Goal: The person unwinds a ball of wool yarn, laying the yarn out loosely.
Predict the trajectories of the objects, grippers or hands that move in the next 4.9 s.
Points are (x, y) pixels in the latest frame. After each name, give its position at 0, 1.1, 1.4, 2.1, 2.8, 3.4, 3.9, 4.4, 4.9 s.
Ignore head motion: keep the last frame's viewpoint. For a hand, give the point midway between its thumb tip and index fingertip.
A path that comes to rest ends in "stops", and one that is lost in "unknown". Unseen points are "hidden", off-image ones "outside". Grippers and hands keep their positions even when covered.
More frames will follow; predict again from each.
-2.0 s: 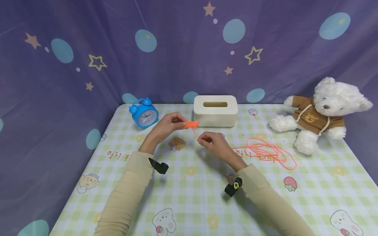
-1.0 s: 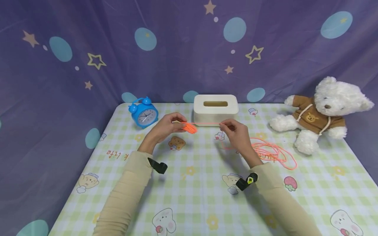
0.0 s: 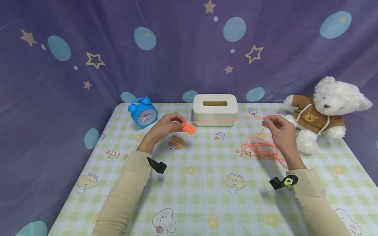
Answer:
right hand: (260, 119) (280, 121) (269, 135) (242, 130) (194, 137) (205, 127) (211, 120) (216, 118) (239, 118)

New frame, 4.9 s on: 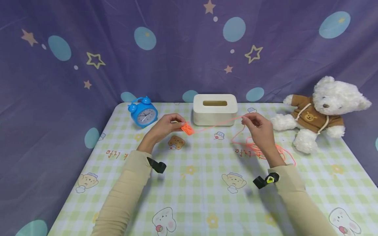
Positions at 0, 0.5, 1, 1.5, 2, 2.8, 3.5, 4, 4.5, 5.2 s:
orange ball of wool yarn: (187, 129) (186, 129) (186, 129) (186, 129) (187, 129) (187, 129) (185, 131) (186, 137) stops
right hand: (238, 118) (260, 116) (279, 118) (269, 135) (260, 136) (201, 136) (201, 127) (208, 119) (213, 116) (220, 115)

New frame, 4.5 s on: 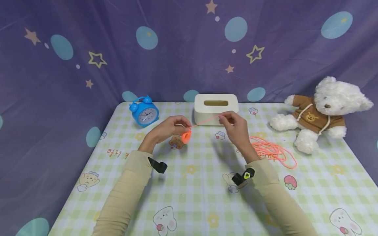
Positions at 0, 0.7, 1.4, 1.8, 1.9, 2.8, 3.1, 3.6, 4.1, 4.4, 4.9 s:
right hand: (215, 116) (221, 115) (230, 110) (242, 107) (246, 107) (273, 109) (279, 109) (294, 108) (283, 119) (268, 136) (252, 127)

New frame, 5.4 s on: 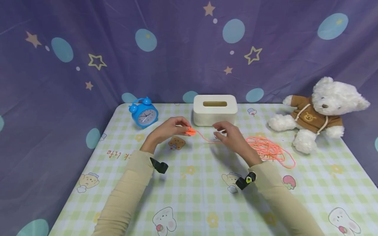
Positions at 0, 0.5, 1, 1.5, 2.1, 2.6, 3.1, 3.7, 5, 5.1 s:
right hand: (210, 129) (194, 135) (217, 128) (233, 121) (240, 119) (257, 114) (275, 113) (286, 111) (251, 129) (239, 130)

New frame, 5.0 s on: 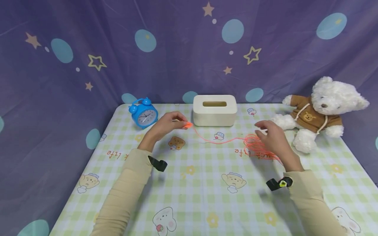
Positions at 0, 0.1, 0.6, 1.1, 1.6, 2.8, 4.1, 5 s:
right hand: (251, 128) (239, 130) (196, 131) (195, 131) (195, 140) (233, 128) (265, 137) (215, 128)

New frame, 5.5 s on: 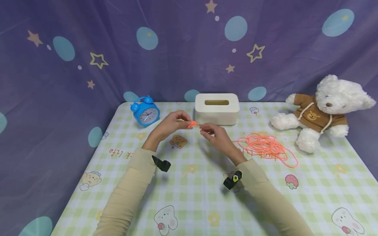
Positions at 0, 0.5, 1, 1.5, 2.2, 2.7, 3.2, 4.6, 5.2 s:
orange ball of wool yarn: (193, 124) (192, 124) (193, 125) (194, 128) (192, 129) (191, 130) (190, 131) (190, 131) (192, 126)
right hand: (196, 130) (199, 134) (204, 134) (212, 124) (233, 115) (251, 110) (265, 108) (292, 102) (290, 99)

